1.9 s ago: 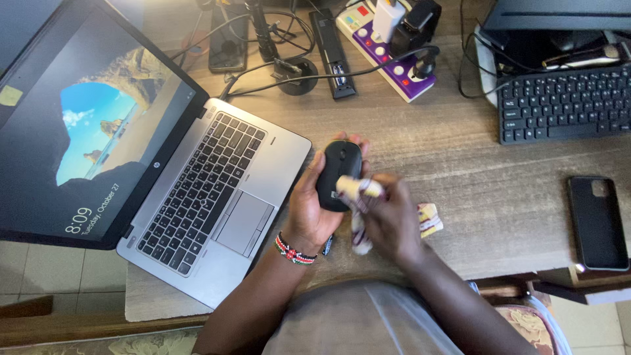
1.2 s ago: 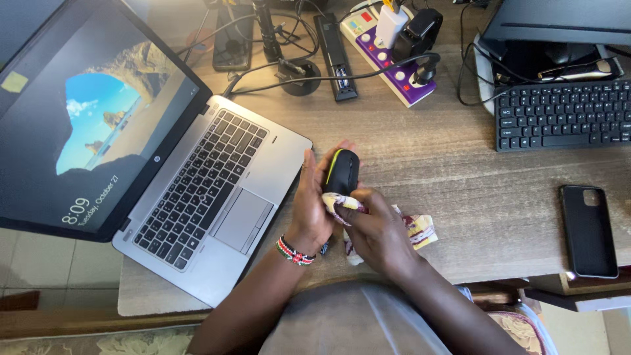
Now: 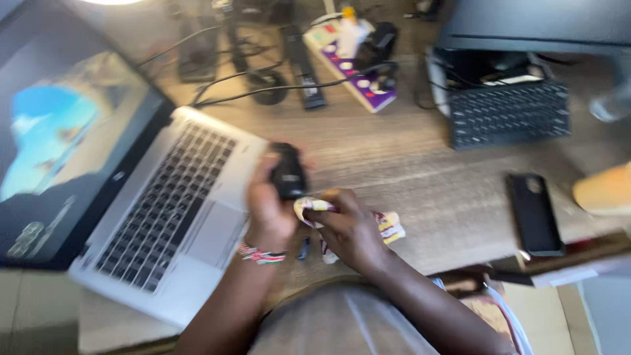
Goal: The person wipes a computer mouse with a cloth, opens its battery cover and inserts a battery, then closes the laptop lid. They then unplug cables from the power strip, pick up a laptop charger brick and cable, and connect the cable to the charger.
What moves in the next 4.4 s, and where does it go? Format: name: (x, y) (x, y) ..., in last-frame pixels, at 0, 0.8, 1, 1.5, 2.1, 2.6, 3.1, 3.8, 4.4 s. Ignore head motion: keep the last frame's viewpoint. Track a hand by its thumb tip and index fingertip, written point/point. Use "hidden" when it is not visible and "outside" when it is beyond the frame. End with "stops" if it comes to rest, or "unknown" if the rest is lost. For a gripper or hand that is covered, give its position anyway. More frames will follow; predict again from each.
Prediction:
black wireless mouse: (287, 171) (303, 175) (304, 174) (304, 183) (266, 210) (275, 209) (287, 208) (292, 210) (278, 206)
yellow and maroon patterned cloth: (340, 223) (458, 157) (427, 171) (443, 176) stops
small blue battery: hidden (307, 215) (307, 215) (305, 214) (303, 214) (314, 209) (295, 218) (293, 223) (281, 215)
left hand: (274, 152)/(287, 139) (289, 156)/(303, 140) (288, 161)/(298, 141) (310, 195)/(283, 158) (244, 200)/(273, 177) (253, 199)/(282, 174) (270, 199)/(290, 175) (274, 203)/(296, 178) (254, 199)/(282, 172)
right hand: (318, 226)/(306, 211) (462, 148)/(458, 140) (421, 162)/(422, 163) (307, 214)/(319, 165) (314, 217)/(308, 204) (322, 216)/(321, 211) (308, 222)/(306, 212) (305, 225)/(311, 219) (311, 251)/(301, 245)

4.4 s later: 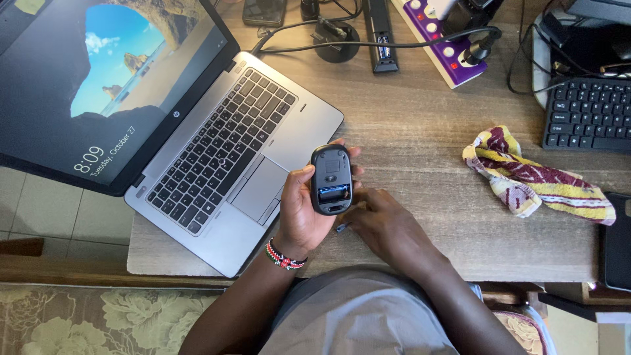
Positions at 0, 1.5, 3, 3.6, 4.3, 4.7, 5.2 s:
black wireless mouse: (331, 178) (333, 181) (441, 169) (495, 95) (490, 91) (488, 91) (485, 101)
left hand: (309, 166)/(341, 143) (323, 179)/(331, 146) (392, 210)/(400, 163) (416, 213)/(427, 189) (426, 227)/(433, 204) (433, 229)/(438, 207) (430, 234)/(434, 212)
right hand: (354, 231)/(345, 223) (343, 216)/(337, 201) (437, 178)/(439, 151) (476, 110)/(516, 67) (470, 107)/(511, 70) (465, 108)/(508, 72) (467, 115)/(504, 80)

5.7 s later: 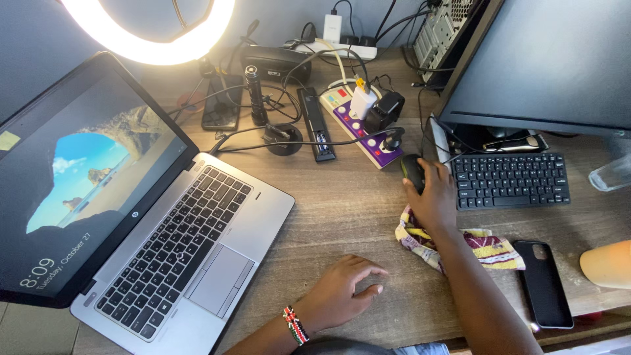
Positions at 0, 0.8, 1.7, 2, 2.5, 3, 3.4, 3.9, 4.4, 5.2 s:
yellow and maroon patterned cloth: (467, 247) (467, 247) (467, 247) (467, 247) (464, 252) (494, 259) (416, 258) stops
left hand: (380, 292)/(383, 276) (379, 288)/(383, 275) (380, 288)/(383, 275) (380, 287)/(383, 275) (379, 289)/(383, 277) (379, 291)/(382, 279) (378, 291)/(381, 281) (379, 294)/(382, 282) (379, 294)/(382, 285) (365, 318)/(368, 294)
right hand: (405, 183)/(422, 161) (405, 183)/(422, 161) (403, 184)/(425, 162) (407, 191)/(427, 167) (404, 257)/(404, 229) (442, 219)/(446, 203) (414, 187)/(431, 163) (406, 189)/(424, 169) (402, 192)/(422, 170) (344, 224)/(344, 209)

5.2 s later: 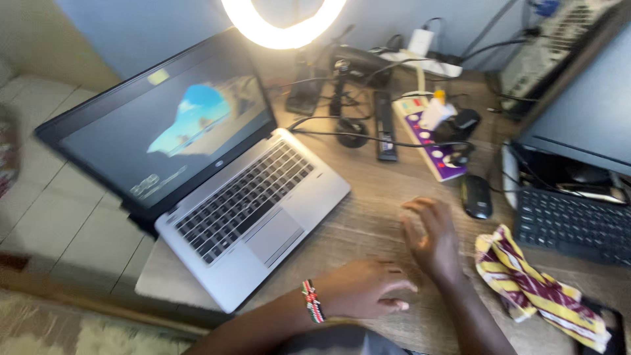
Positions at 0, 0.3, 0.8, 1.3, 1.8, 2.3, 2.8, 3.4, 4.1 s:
left hand: (407, 308)/(413, 289) (302, 257)/(300, 243) (290, 259)/(263, 223) (284, 272)/(259, 233) (280, 275)/(257, 237) (273, 275)/(274, 255) stops
right hand: (404, 220)/(408, 207) (312, 259)/(306, 231) (291, 266)/(283, 234) (291, 265)/(284, 233) (284, 268)/(276, 242) (281, 270)/(274, 240) (281, 269)/(277, 235) stops

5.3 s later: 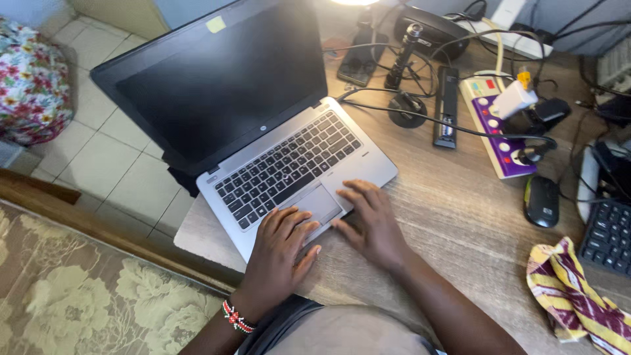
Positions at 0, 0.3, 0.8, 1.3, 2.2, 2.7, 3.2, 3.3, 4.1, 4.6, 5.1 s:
silver HP laptop: (263, 129) (263, 129) (263, 129) (270, 127) (277, 131) (294, 151) (302, 159) (303, 163) (298, 149) (268, 129) (270, 130)
left hand: (318, 250)/(315, 222) (359, 239)/(362, 215) (354, 151)/(355, 130) (210, 59)/(187, 17) (246, 106)/(244, 87) (295, 187)/(297, 167) (314, 225)/(314, 205) (317, 232)/(314, 213) (291, 183)/(287, 165) (195, 48)/(187, 29) (321, 182)/(307, 142)
right hand: (334, 225)/(341, 192) (379, 200)/(388, 174) (375, 213)/(380, 185) (359, 216)/(371, 190) (358, 217)/(368, 193) (365, 209)/(367, 190) (373, 204)/(371, 188) (384, 194)/(389, 179) (370, 203)/(367, 183) stops

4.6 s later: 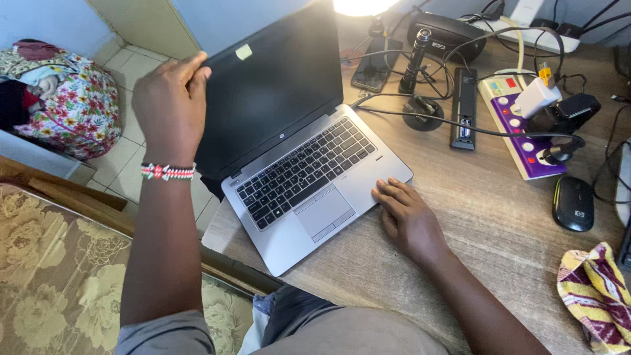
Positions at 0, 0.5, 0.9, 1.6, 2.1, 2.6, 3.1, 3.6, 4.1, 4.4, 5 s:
black smartphone: (376, 65) (376, 65) (376, 65) (376, 65) (376, 65) (376, 65) (376, 65) (376, 65) (388, 62) (388, 72) (359, 108)
left hand: (208, 69)/(202, 52) (333, 187)/(319, 149) (373, 159)/(367, 126) (333, 174)/(322, 136) (269, 216)/(244, 186) (413, 267)/(415, 202) (384, 114)/(377, 96) (388, 84)/(367, 72) (394, 84)/(367, 71) (396, 92)/(368, 74) (358, 138)/(347, 105)
right hand: (381, 211)/(374, 192) (383, 211)/(378, 190) (385, 213)/(378, 191) (381, 214)/(374, 192) (377, 212)/(373, 191) (428, 194)/(425, 189) (423, 193)/(417, 188) (418, 193)/(415, 186) (420, 190)/(417, 185) stops

